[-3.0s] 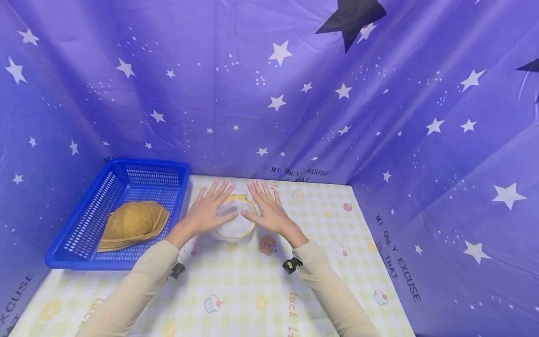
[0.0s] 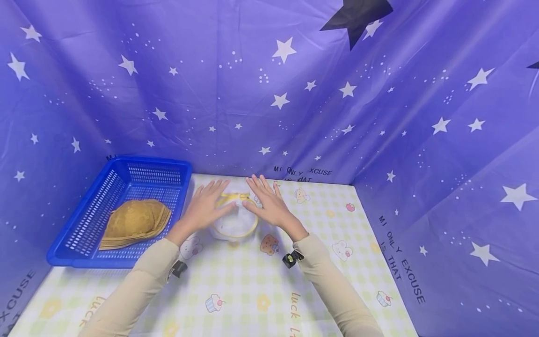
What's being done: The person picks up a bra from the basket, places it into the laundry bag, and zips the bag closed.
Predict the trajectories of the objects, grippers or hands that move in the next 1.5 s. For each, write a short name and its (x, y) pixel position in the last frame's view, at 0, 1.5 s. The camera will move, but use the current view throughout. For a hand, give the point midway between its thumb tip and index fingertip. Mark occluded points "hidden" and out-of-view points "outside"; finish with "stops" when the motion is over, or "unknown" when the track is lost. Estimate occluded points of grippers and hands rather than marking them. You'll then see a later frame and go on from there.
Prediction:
left hand: (238, 191) (176, 179)
right hand: (251, 190) (265, 191)

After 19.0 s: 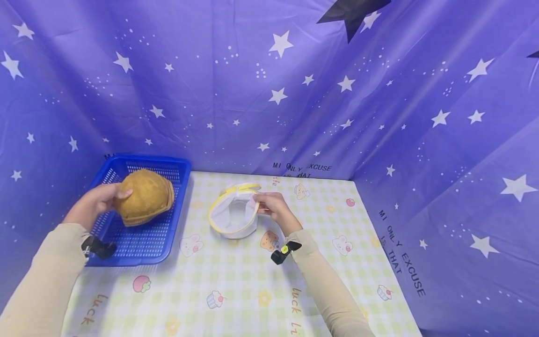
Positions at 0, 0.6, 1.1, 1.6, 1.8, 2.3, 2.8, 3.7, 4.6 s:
mustard yellow bra: (146, 197) (151, 189) (154, 184) (158, 184) (161, 182) (173, 177) (183, 173) (202, 177) (213, 177)
left hand: (137, 193) (144, 181) (145, 178) (153, 179) (157, 177) (164, 173) (176, 172) (192, 175) (204, 176)

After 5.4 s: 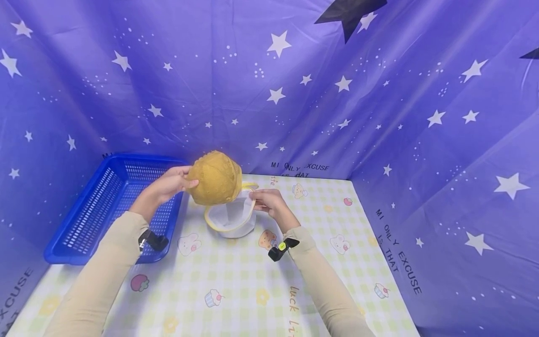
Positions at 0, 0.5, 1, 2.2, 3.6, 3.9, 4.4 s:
mustard yellow bra: (216, 178) (217, 182) (220, 185) (220, 192) (222, 196) stops
left hand: (207, 177) (210, 179) (213, 182) (217, 184) (223, 188) stops

